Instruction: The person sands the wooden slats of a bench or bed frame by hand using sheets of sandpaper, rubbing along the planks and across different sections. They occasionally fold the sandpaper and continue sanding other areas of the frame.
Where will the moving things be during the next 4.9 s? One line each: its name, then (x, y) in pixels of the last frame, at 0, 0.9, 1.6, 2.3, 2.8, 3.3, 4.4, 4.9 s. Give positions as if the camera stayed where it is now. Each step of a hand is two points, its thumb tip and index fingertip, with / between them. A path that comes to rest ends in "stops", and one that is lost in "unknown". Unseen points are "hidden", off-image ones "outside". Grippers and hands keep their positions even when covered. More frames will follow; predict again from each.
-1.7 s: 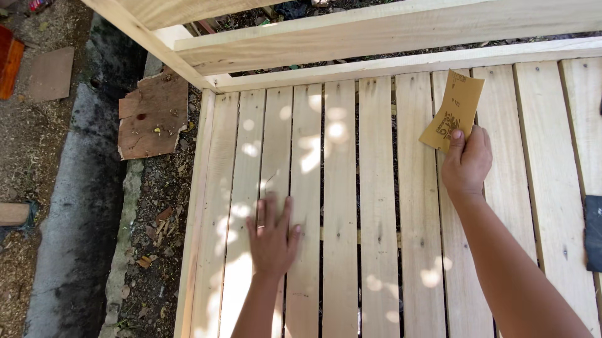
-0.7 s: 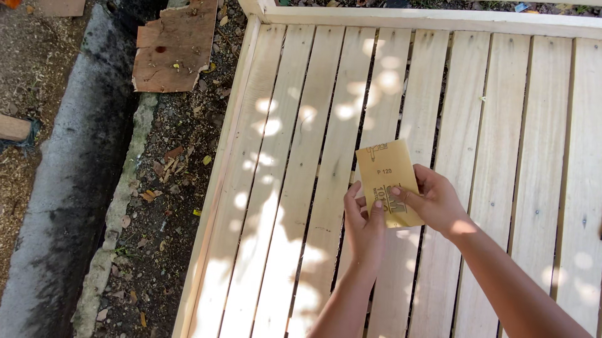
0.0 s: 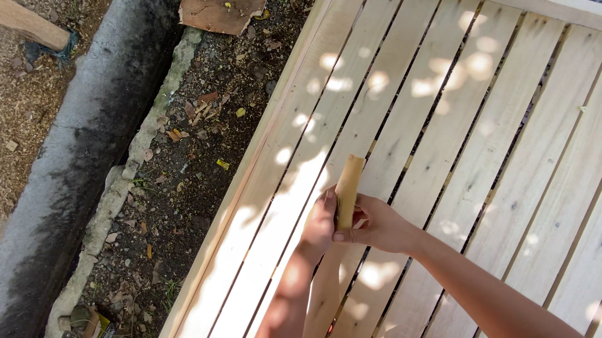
small sandpaper sheet, tan back and black grit: (348, 193) (344, 196) (367, 185) (366, 193) (353, 219) (358, 204) stops
left hand: (333, 190)/(349, 188) (339, 216)/(336, 210) (351, 202)/(356, 183) (347, 207)/(354, 187) (337, 229)/(344, 206) (340, 222)/(348, 196) (343, 218)/(350, 191) (342, 217)/(350, 192)
right hand: (337, 233)/(335, 211) (360, 170)/(361, 173) (402, 150)/(404, 136) (405, 156)/(404, 149) (406, 158)/(404, 152) stops

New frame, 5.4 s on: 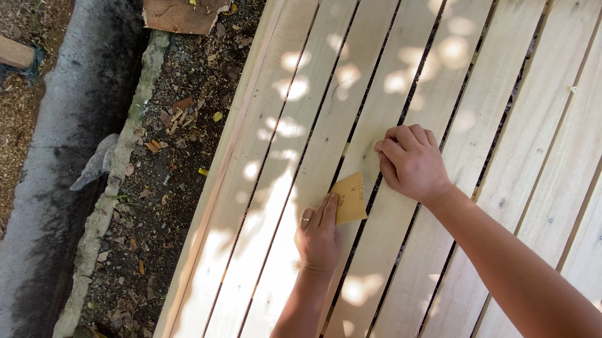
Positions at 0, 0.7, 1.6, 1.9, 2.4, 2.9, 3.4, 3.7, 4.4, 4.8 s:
small sandpaper sheet, tan back and black grit: (347, 199) (311, 242) (472, 199) (584, 264) outside outside outside outside (528, 227) (533, 213)
left hand: (325, 225)/(331, 198) (306, 254)/(313, 240) (471, 210)/(471, 189) (441, 162)/(444, 153) (455, 164)/(461, 130) (460, 167)/(467, 132) (450, 168)/(456, 134) stops
right hand: (385, 155)/(380, 149) (360, 177)/(349, 160) (487, 187)/(456, 168) (556, 263)/(585, 237) (561, 100)/(598, 63) outside (568, 119)/outside outside/(457, 324) (493, 254)/(521, 214) (493, 233)/(532, 193)

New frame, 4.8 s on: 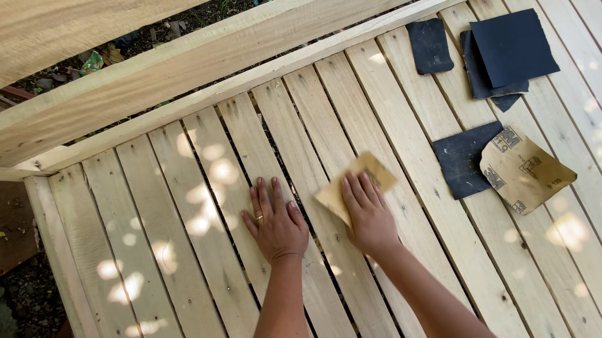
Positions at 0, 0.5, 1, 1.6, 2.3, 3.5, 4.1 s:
small sandpaper sheet, tan back and black grit: (356, 188) (416, 319) (315, 102) (364, 230) (453, 317) (339, 86) (336, 74)
right hand: (350, 218)/(344, 178) (392, 301)/(387, 289) (286, 129)/(292, 93) (338, 257)/(345, 219) (423, 321)/(431, 294) (316, 111)/(317, 76) (311, 94)/(311, 61)

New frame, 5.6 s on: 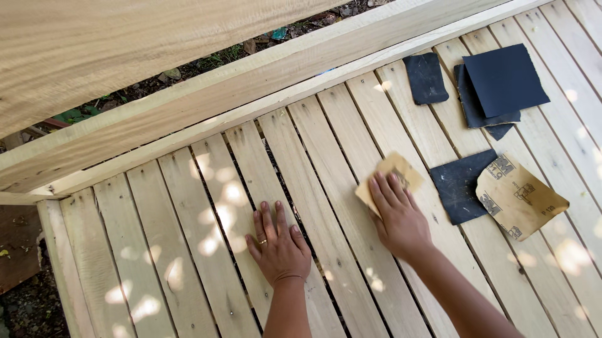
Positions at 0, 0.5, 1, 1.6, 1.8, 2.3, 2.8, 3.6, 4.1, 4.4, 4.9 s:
small sandpaper sheet, tan back and black grit: (388, 183) (340, 100) (439, 314) (419, 254) outside (356, 125) (343, 105) (372, 262) outside (498, 286) (390, 198)
left hand: (293, 227)/(277, 204) (292, 227)/(276, 203) (294, 228)/(277, 203) (291, 227)/(276, 202) (292, 228)/(276, 201) (293, 226)/(277, 202) (283, 212)/(267, 187) (371, 281)/(340, 245) (492, 325)/(465, 295) (498, 249)/(462, 229) (394, 186)/(383, 183)
right hand: (365, 207)/(367, 171) (313, 116)/(318, 83) (414, 337)/(411, 291) (419, 294)/(403, 247) outside (332, 145)/(338, 112) (314, 124)/(320, 86) (377, 275)/(375, 269) outside/(524, 337) (560, 301)/(518, 255) (455, 181)/(438, 162)

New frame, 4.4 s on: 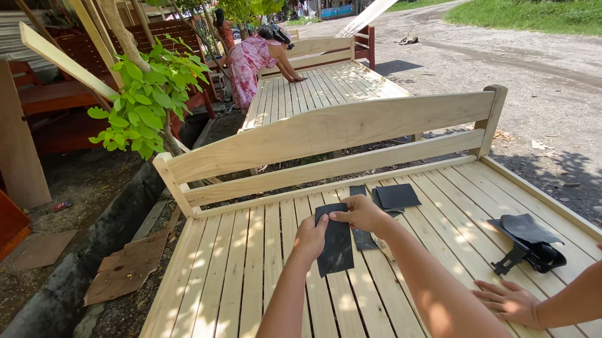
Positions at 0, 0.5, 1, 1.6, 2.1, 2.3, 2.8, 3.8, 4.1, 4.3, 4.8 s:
small sandpaper sheet, tan back and black grit: (334, 238) (335, 250) (321, 263) (352, 310) (352, 257) (377, 334) (354, 259) (354, 331) (348, 310) (336, 259) outside
left hand: (325, 215)/(328, 223) (334, 239)/(333, 243) (322, 269)/(319, 253) (368, 315)/(363, 294) (366, 260)/(359, 245) outside/(384, 318) (368, 258)/(360, 244) outside/(359, 318) (359, 323)/(353, 298) (348, 261)/(343, 249) outside
right hand: (325, 214)/(330, 216) (352, 228)/(356, 229) (343, 282)/(342, 262) (418, 277)/(419, 259) (416, 277)/(422, 263) (414, 276)/(420, 261) (413, 273)/(419, 259) (415, 278)/(421, 264) stops

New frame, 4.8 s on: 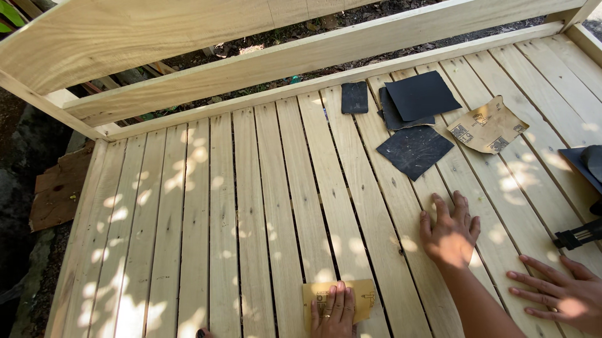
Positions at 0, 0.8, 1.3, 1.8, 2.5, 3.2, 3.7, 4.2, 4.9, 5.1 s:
small sandpaper sheet, tan back and black grit: (340, 301) (368, 322) (344, 192) (360, 264) (350, 279) (333, 151) (319, 170) (346, 146) (391, 164) (396, 171)
left hand: (359, 312)/(351, 284) (378, 318)/(382, 291) (361, 201)/(352, 179) (373, 281)/(369, 254) (372, 291)/(361, 268) (314, 124)/(317, 119) (304, 142)/(298, 125) (300, 147)/(308, 151) (354, 175)/(356, 178) (359, 182)/(359, 184)
right hand: (423, 213)/(435, 194) (424, 213)/(438, 193) (423, 212)/(437, 192) (423, 212)/(438, 192) (405, 205)/(424, 180) (337, 156)/(335, 158) (313, 183)/(311, 179) (339, 158)/(332, 158) (378, 176)/(374, 175) (387, 178)/(381, 179)

